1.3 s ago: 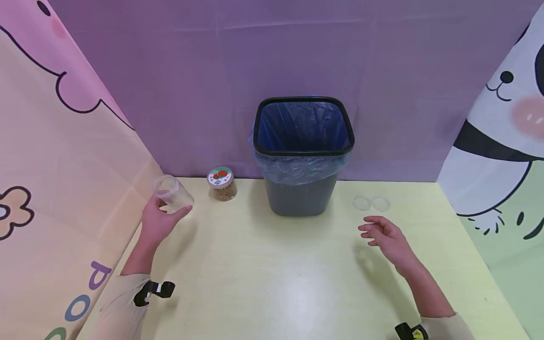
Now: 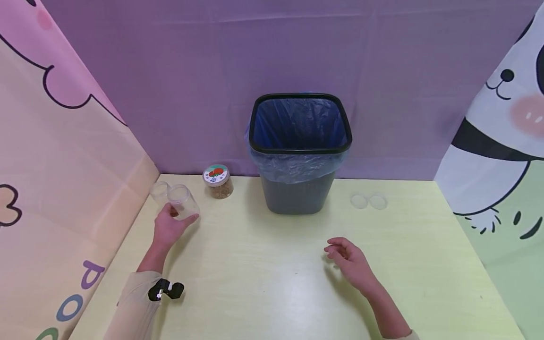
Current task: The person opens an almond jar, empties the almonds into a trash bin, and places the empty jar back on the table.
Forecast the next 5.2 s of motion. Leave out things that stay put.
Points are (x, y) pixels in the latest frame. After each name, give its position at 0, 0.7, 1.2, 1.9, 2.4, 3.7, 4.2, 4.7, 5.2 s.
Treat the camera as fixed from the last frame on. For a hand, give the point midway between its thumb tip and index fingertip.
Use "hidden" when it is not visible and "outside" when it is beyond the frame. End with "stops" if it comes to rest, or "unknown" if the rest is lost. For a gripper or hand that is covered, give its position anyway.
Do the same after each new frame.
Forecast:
left hand: (184, 209) (186, 212) (187, 213) (184, 223) (207, 238) (209, 185) (214, 183) (216, 187) (218, 186)
right hand: (319, 245) (305, 253) (301, 259) (301, 259) (295, 247) (315, 247) (342, 228) (340, 233) (341, 233)

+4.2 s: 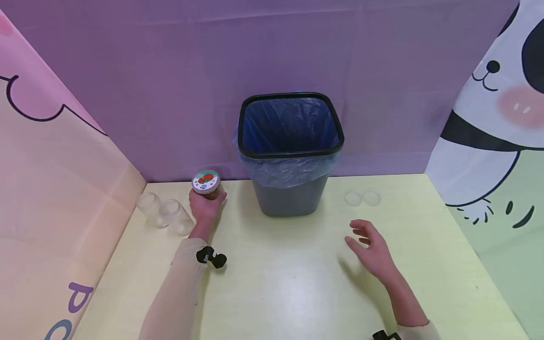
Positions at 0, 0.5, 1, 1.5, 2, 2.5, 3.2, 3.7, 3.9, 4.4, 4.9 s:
clear jar of almonds: (210, 192) (211, 192) (213, 192) (218, 200) (220, 216) (229, 226) (246, 233) (261, 240) (266, 243) (279, 248) (284, 253)
white jar lid with printed label: (206, 180) (207, 180) (210, 181) (215, 187) (219, 204) (235, 214) (260, 227) (280, 236) (287, 239) (301, 247) (306, 252)
left hand: (204, 189) (207, 194) (209, 192) (213, 199) (215, 214) (224, 225) (240, 233) (252, 242) (255, 244) (269, 248) (273, 253)
right hand: (338, 229) (337, 234) (337, 234) (337, 238) (335, 241) (333, 243) (331, 246) (323, 249) (316, 247) (306, 244) (296, 248)

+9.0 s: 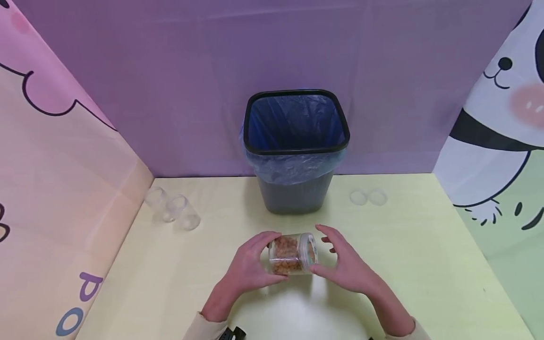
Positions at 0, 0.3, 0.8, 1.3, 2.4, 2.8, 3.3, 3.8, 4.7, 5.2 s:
white jar lid with printed label: (310, 252) (311, 252) (313, 256) (317, 256) (315, 255) (316, 253) (313, 253) (314, 255) (323, 253) (346, 251)
right hand: (304, 245) (301, 251) (304, 252) (307, 248) (312, 243) (305, 249) (303, 248) (304, 246) (313, 250) (336, 248)

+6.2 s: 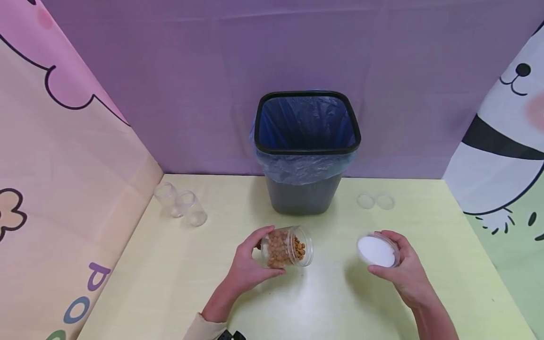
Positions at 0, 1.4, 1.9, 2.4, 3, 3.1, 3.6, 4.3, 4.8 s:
white jar lid with printed label: (377, 251) (379, 239) (390, 228) (394, 218) (388, 215) (385, 215) stops
right hand: (363, 248) (366, 236) (380, 226) (384, 217) (379, 215) (377, 215) (372, 216) (375, 213) (374, 179)

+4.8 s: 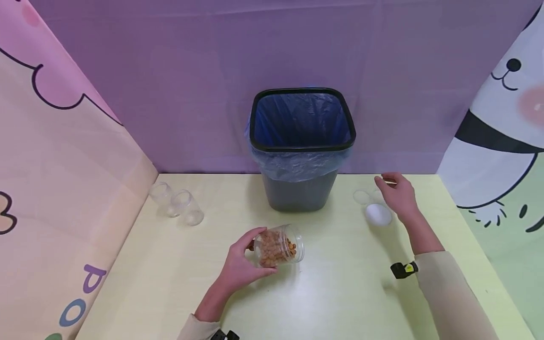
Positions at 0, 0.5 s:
right hand: (369, 176) (357, 153)

